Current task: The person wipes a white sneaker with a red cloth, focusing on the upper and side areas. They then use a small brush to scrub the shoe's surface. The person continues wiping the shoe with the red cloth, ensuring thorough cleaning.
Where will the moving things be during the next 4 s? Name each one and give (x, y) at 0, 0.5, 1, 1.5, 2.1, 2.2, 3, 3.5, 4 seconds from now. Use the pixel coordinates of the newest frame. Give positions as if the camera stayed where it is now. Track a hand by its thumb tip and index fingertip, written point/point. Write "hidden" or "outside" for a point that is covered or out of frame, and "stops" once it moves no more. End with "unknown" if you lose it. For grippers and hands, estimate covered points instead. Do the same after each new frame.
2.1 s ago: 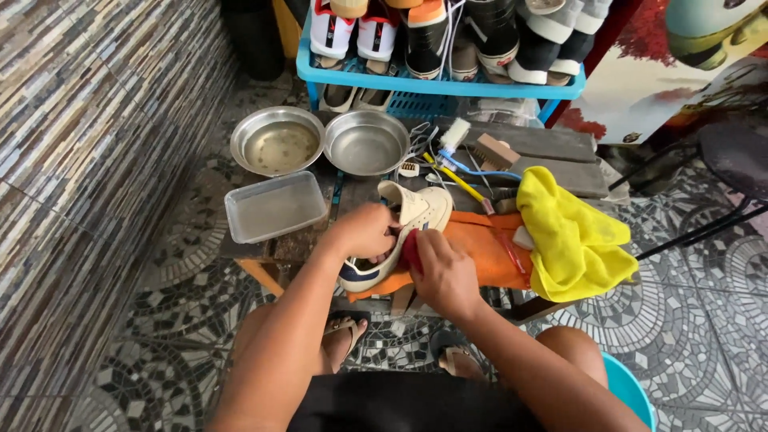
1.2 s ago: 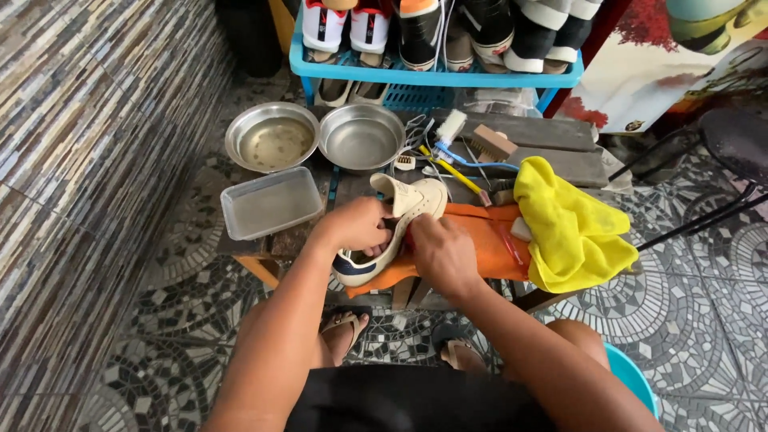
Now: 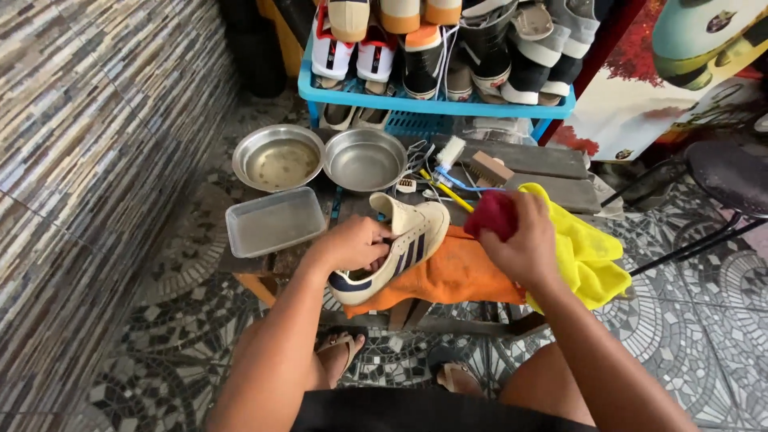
white sneaker with navy stripes: (397, 252) (417, 267) (421, 270) stops
red cloth: (492, 216) (498, 308) (464, 301) (445, 282) (459, 292) (458, 290) (461, 284) (457, 276) (462, 266)
left hand: (386, 246)/(393, 244) (404, 259)/(402, 272) (418, 269)/(396, 276) (416, 279)/(392, 278) (412, 271)/(402, 274) (411, 274)/(400, 272) (412, 268)/(409, 274) (410, 269)/(420, 265) (411, 269)/(417, 271)
right hand: (484, 236)/(502, 198) (485, 302)/(498, 304) (457, 285)/(471, 301) (448, 296)/(450, 294) (446, 289)/(477, 281) (450, 296)/(471, 278) (450, 285)/(475, 271) (459, 277)/(452, 270) (460, 282)/(477, 259)

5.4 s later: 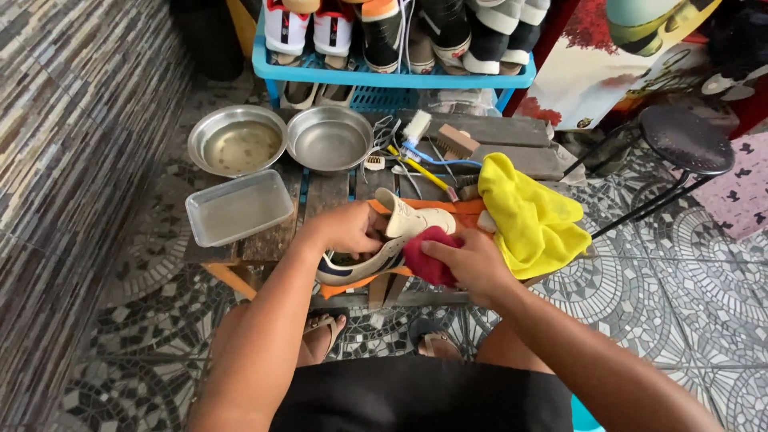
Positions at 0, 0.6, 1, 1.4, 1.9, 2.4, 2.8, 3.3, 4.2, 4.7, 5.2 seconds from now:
white sneaker with navy stripes: (390, 244) (374, 240) (391, 233) (392, 230) (390, 238) stops
red cloth: (430, 254) (393, 232) (395, 264) (375, 240) (377, 276) (366, 258) (439, 272) (458, 256) (473, 244) (449, 234) (430, 230)
left hand: (382, 246)/(393, 244) (373, 241)/(376, 244) (386, 243)/(375, 248) (369, 238)/(360, 249) (383, 236)/(375, 249) (379, 238)/(374, 243) (378, 238)/(387, 233) (376, 240)/(385, 236) (380, 242)/(389, 236) (377, 241)/(385, 238) (380, 244)/(387, 243)
right hand: (423, 240)/(439, 252) (390, 257)/(380, 254) (386, 247)/(401, 265) (383, 265)/(372, 256) (370, 264)/(396, 267) (360, 276)/(363, 266) (442, 291)/(429, 246) (452, 244)/(466, 249) (467, 254)/(495, 226) (431, 252)/(470, 228) (432, 247)/(421, 244)

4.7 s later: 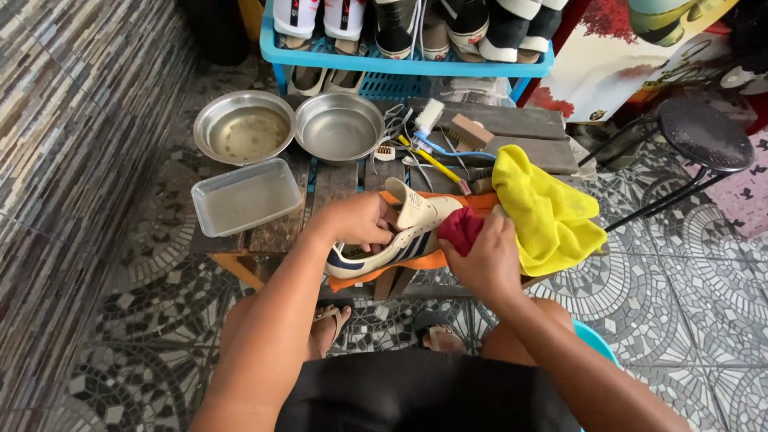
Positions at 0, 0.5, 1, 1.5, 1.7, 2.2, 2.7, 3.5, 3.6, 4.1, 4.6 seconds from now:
red cloth: (461, 229) (443, 225) (471, 239) (456, 218) (460, 217) (432, 226) (452, 252) (467, 232) (473, 236) (488, 215) (507, 190)
right hand: (441, 247)/(483, 224) (444, 243)/(432, 240) (447, 235)/(483, 233) (444, 236)/(436, 234) (466, 219)/(466, 214) (443, 228)/(430, 219) (429, 259)/(466, 239) (471, 231)/(465, 229) (462, 259)/(485, 216) (435, 248)/(427, 248) (492, 204)/(492, 175)

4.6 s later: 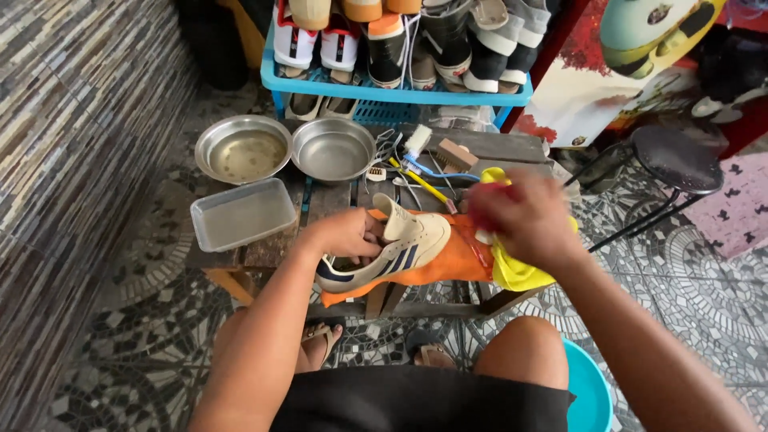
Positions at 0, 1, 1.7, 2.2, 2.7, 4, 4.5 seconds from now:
white sneaker with navy stripes: (390, 250) (354, 218) (368, 232) (378, 197) (364, 200) (312, 181) (310, 172)
red cloth: (490, 206) (542, 178) (529, 177) stops
left hand: (382, 249)/(387, 250) (342, 221)/(351, 211) (269, 190)/(323, 172) (399, 230)/(389, 194) (425, 228)/(394, 179) (363, 210)/(336, 164) (362, 193)/(337, 153)
right hand: (476, 219)/(475, 192) (487, 172)/(505, 156) (433, 224)/(418, 200) (451, 217)/(431, 184) (440, 207)/(404, 187) (467, 178)/(469, 169) (399, 187)/(399, 181)

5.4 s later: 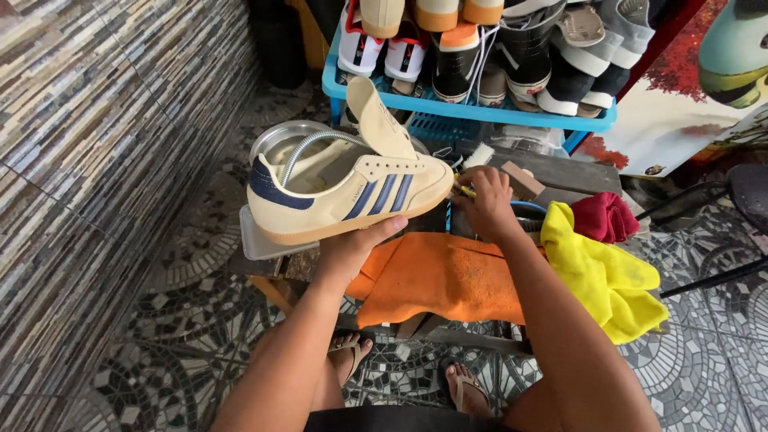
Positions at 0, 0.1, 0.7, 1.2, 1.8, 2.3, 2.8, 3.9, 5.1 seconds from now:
white sneaker with navy stripes: (348, 190) (349, 188) (349, 189) (353, 192) (348, 190) (348, 189) (343, 189) (350, 209) (382, 200)
small white-headed brush with black handle: hidden (466, 171) (471, 201) (470, 214) (490, 187) (458, 199) (465, 189) (566, 184) (521, 199)
left hand: (406, 227)/(380, 171) (407, 225)/(380, 170) (408, 222)/(381, 170) (413, 225)/(389, 175) (405, 224)/(377, 169) (407, 217)/(379, 165) (405, 218)/(375, 162) (415, 249)/(385, 192) (433, 237)/(410, 178)
right hand: (454, 198)/(462, 181) (470, 186)/(476, 167) (480, 203)/(483, 237) (505, 236)/(498, 246) (504, 217)/(515, 221) (467, 241)/(476, 245) (471, 226)/(477, 237) (584, 211)/(541, 210) (539, 233)/(515, 224)

